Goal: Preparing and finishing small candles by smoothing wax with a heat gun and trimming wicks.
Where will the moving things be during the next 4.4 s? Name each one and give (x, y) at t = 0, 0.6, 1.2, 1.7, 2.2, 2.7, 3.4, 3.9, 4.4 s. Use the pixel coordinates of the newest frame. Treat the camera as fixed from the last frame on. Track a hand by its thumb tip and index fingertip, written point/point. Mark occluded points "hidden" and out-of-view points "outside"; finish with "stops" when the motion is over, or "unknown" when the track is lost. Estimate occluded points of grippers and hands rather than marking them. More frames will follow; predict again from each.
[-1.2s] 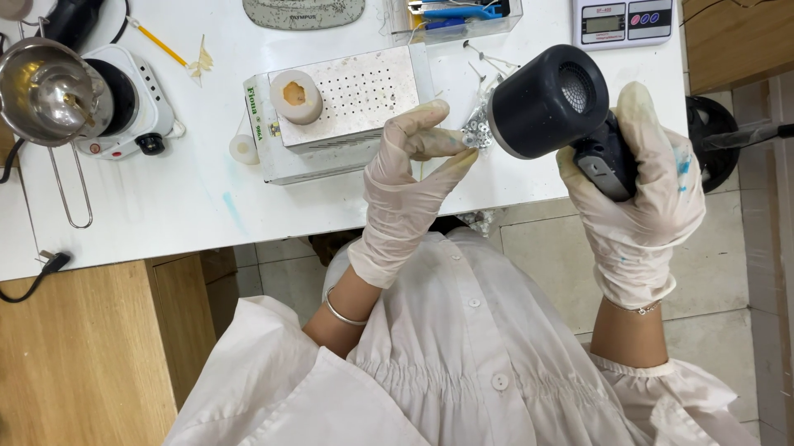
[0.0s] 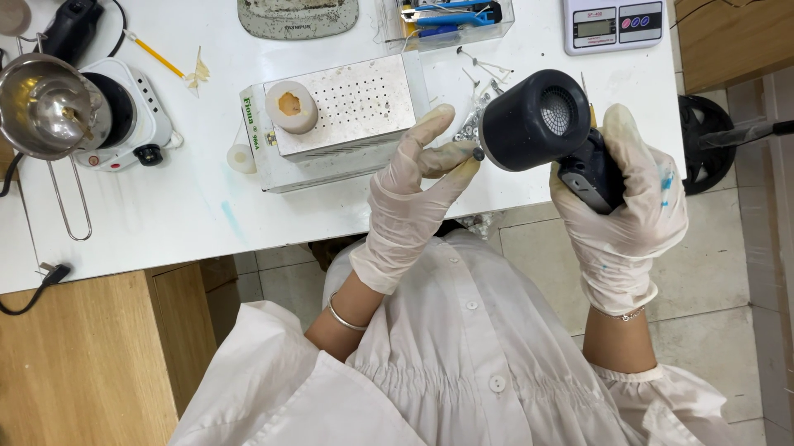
black handheld fan: (551, 130) (556, 130) (549, 126) (552, 123) (547, 126) (549, 125) (566, 123) (588, 118) (592, 100)
small blue wax piece: (478, 154) (475, 151) (470, 149) (477, 159) (473, 163) (474, 152) (485, 140) (521, 136) (522, 126)
left hand: (473, 167)/(445, 111) (475, 168)/(446, 114) (469, 166)/(444, 108) (481, 171)/(453, 115) (481, 171)/(450, 117) (481, 167)/(448, 116) (493, 157)/(475, 115) (513, 150)/(518, 89) (513, 137)/(519, 83)
right hand: (569, 156)/(615, 122) (572, 160)/(620, 120) (574, 154)/(616, 108) (579, 153)/(620, 102) (571, 150)/(614, 102) (572, 150)/(610, 105) (579, 156)/(620, 107) (595, 153)/(639, 107) (591, 137)/(631, 91)

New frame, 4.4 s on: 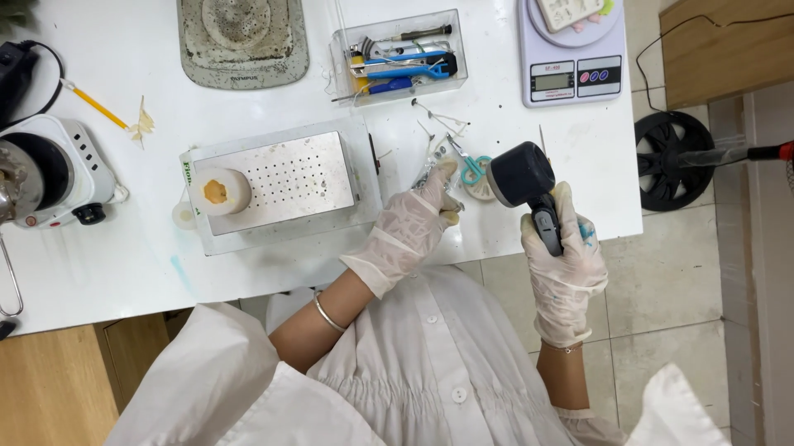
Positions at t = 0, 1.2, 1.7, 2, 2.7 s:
black handheld fan: (527, 186) (478, 224) (461, 234) (483, 230) (521, 175)
small blue wax piece: (459, 207) (416, 239) (409, 238) (425, 234) hidden
left hand: (452, 216)/(455, 164) (413, 250)/(411, 221) (405, 251)/(402, 224) (424, 246)/(417, 219) (470, 224)/(456, 200)
right hand: (527, 221)/(563, 184) (485, 254)/(513, 220) (475, 263)/(497, 232) (495, 260)/(520, 226) (539, 204)/(557, 153)

